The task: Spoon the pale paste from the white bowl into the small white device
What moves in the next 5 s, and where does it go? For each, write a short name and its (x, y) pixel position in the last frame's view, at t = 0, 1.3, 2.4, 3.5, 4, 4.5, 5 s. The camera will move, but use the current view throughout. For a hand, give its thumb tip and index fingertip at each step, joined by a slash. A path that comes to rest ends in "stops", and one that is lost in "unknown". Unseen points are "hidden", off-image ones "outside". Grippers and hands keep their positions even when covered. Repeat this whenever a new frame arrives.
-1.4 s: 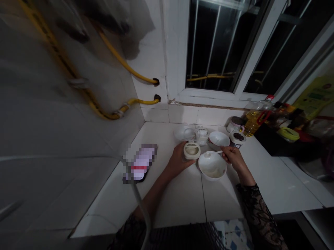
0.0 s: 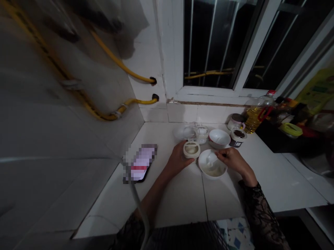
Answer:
small white spoon: (213, 158) (214, 152) (222, 161) (215, 155) (203, 144) (215, 153) (211, 163)
right hand: (214, 153)/(224, 162) (219, 143)/(223, 154) (223, 153)/(230, 161) (219, 146)/(224, 158) (211, 141)/(215, 152) (219, 145)/(226, 155) (212, 153)/(222, 161)

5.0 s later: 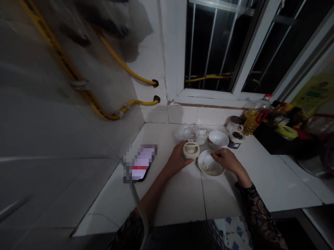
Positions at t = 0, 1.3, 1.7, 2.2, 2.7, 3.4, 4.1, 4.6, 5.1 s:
small white spoon: (210, 163) (214, 153) (203, 144) (213, 152) (210, 164) (209, 164) (215, 153) (208, 162) (213, 154)
right hand: (212, 154)/(221, 161) (218, 145)/(223, 155) (211, 140)/(214, 152) (217, 144)/(222, 155) (212, 155)/(218, 165) (210, 153)/(220, 163) (217, 150)/(225, 160) (210, 153)/(217, 163) (218, 146)/(223, 158)

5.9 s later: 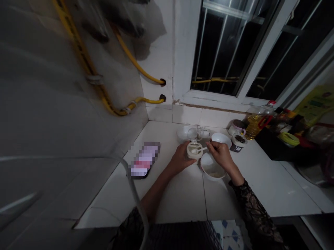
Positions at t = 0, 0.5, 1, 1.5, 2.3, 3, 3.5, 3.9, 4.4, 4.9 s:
small white spoon: (201, 149) (201, 149) (199, 150) (216, 156) (215, 169) (218, 161) (217, 150) (202, 150) (225, 164) (217, 166)
right hand: (207, 142)/(212, 154) (205, 143)/(209, 153) (201, 150)/(206, 154) (221, 152)/(224, 162) (216, 159)/(228, 168) (223, 152)/(229, 164) (224, 142)/(227, 155) (207, 148)/(211, 157) (226, 155)/(236, 163) (220, 156)/(230, 165)

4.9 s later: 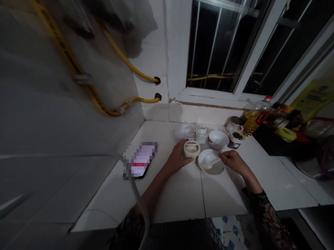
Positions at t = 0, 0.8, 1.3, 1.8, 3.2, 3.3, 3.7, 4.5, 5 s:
small white spoon: (214, 163) (216, 158) (198, 147) (216, 163) (198, 148) (199, 147) (214, 158) (215, 156) (212, 147)
right hand: (217, 153)/(228, 161) (221, 148)/(228, 160) (204, 144)/(208, 154) (218, 153)/(226, 163) (204, 146)/(209, 154) (206, 147)/(209, 154) (217, 151)/(221, 160) (219, 148)/(224, 160) (219, 139)/(223, 153)

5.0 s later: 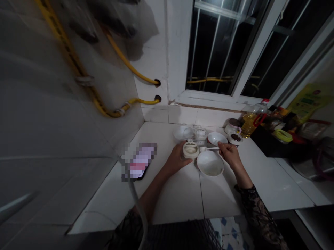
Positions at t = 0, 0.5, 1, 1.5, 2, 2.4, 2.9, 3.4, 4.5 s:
white bowl with pale paste: (210, 164) (210, 164) (210, 164) (210, 164) (210, 164) (214, 166) (225, 170) (223, 165) (216, 161)
small white spoon: (210, 149) (202, 146) (217, 151) (214, 156) (210, 165) (216, 161) (226, 161) (227, 165) (223, 158)
left hand: (191, 160)/(186, 142) (191, 160)/(187, 142) (184, 151)/(180, 139) (188, 170)/(190, 160) (205, 180)/(199, 162) (207, 167)/(202, 160) (213, 177)/(206, 156) (213, 177)/(208, 153) (211, 174)/(205, 159)
right hand: (218, 141)/(221, 154) (206, 146)/(209, 153) (225, 147)/(228, 159) (220, 154)/(222, 163) (214, 158)/(218, 167) (222, 156)/(223, 166) (233, 164)/(228, 162) (234, 162)/(236, 172) (232, 152)/(232, 167)

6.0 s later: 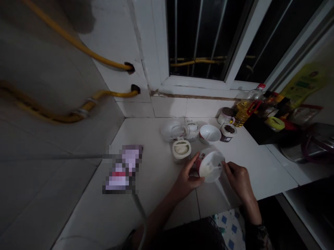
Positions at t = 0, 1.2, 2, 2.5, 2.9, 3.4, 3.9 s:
small white spoon: (215, 167) (212, 152) (216, 156) (213, 170) (216, 165) (215, 165) (215, 160)
right hand: (223, 162)/(227, 175) (223, 147)/(223, 163) (224, 152)/(228, 166) (219, 163)/(224, 178) (225, 158)/(228, 175) (223, 158)/(225, 173) (225, 154)/(226, 169)

